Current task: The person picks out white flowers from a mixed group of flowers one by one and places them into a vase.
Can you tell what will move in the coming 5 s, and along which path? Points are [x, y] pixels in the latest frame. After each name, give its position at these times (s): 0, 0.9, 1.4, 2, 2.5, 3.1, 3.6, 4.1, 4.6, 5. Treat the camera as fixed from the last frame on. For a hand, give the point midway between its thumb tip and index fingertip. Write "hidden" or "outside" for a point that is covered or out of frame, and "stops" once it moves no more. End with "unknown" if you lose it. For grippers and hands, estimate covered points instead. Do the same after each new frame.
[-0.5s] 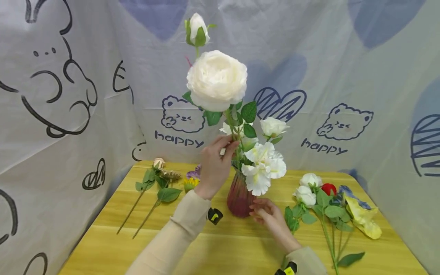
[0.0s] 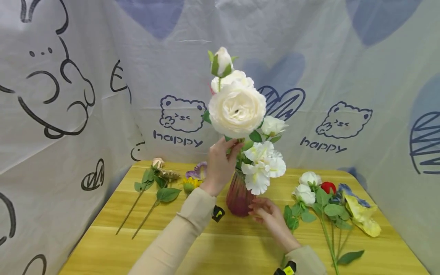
white peony stem with two blooms and a bud: [235, 115] [249, 130] [256, 132] [272, 144] [266, 159] [238, 162] [200, 157] stops
left hand: [241, 143] [238, 156] [239, 158] [243, 163] [239, 161] [221, 169] [217, 185] [241, 184] [242, 186] [230, 188]
right hand: [251, 200] [248, 203] [248, 203] [249, 204] [250, 204] [252, 206] [261, 207] [271, 208] [276, 208] [282, 211]

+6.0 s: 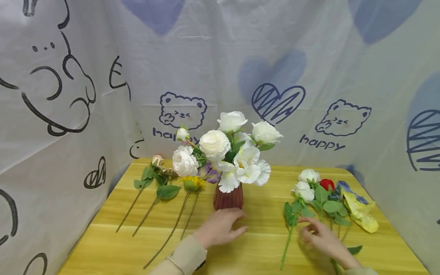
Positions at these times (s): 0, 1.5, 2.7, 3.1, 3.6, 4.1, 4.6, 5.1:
white rose with leafy stem: [294, 212] [293, 216] [289, 203] [293, 177] [302, 142] [319, 128] [310, 126] [283, 130]
white ruffled iris: [243, 166] [243, 166] [243, 166] [238, 156] [236, 152] [236, 150] [235, 146] [235, 146]
left hand: [245, 218] [268, 228] [249, 187] [237, 170] [231, 169] [233, 168] stops
right hand: [292, 221] [291, 240] [282, 214] [283, 192] [279, 169] [281, 152] [273, 146] [257, 149]

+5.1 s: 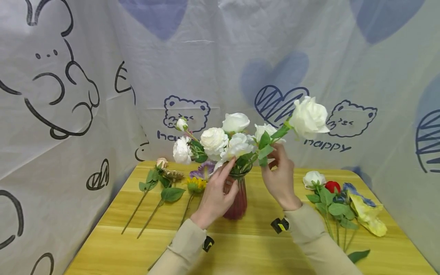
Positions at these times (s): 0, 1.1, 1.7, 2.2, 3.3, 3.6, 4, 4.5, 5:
white rose with leafy stem: [285, 131] [263, 157] [255, 156] stops
white ruffled iris: [237, 148] [235, 149] [231, 156] stops
left hand: [234, 168] [232, 170] [227, 178] [228, 191] [273, 220] [280, 223] [278, 226] stops
right hand: [260, 151] [253, 159] [245, 165] [251, 172] [295, 208] [309, 209] [312, 215] [309, 220] [306, 219]

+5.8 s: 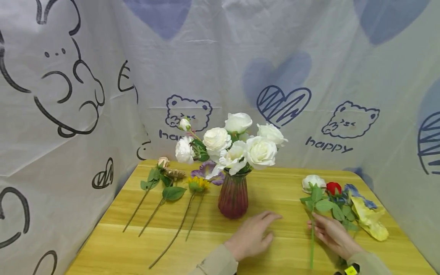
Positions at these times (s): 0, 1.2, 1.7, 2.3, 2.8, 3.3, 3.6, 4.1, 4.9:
white rose with leafy stem: [314, 205] [315, 190] [309, 169] [311, 145] [320, 127] [349, 123] [339, 126] [300, 122] [277, 151]
white ruffled iris: [233, 157] [233, 157] [233, 157] [233, 157] [233, 157] [240, 152] [241, 150] [240, 150] [243, 145]
left hand: [273, 220] [232, 179] [231, 180] [231, 188] [238, 185] [239, 171] [238, 169] stops
right hand: [303, 211] [300, 201] [292, 190] [283, 175] [277, 161] [283, 149] [277, 147] [259, 150] [247, 167]

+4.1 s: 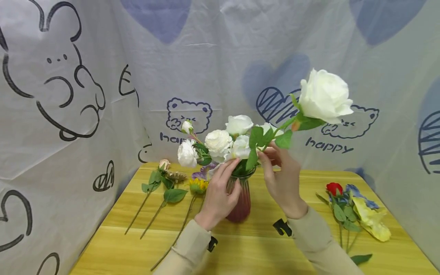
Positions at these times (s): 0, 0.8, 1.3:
white rose with leafy stem: [297, 120] [276, 150] [277, 153]
right hand: [258, 149] [247, 167] [255, 159]

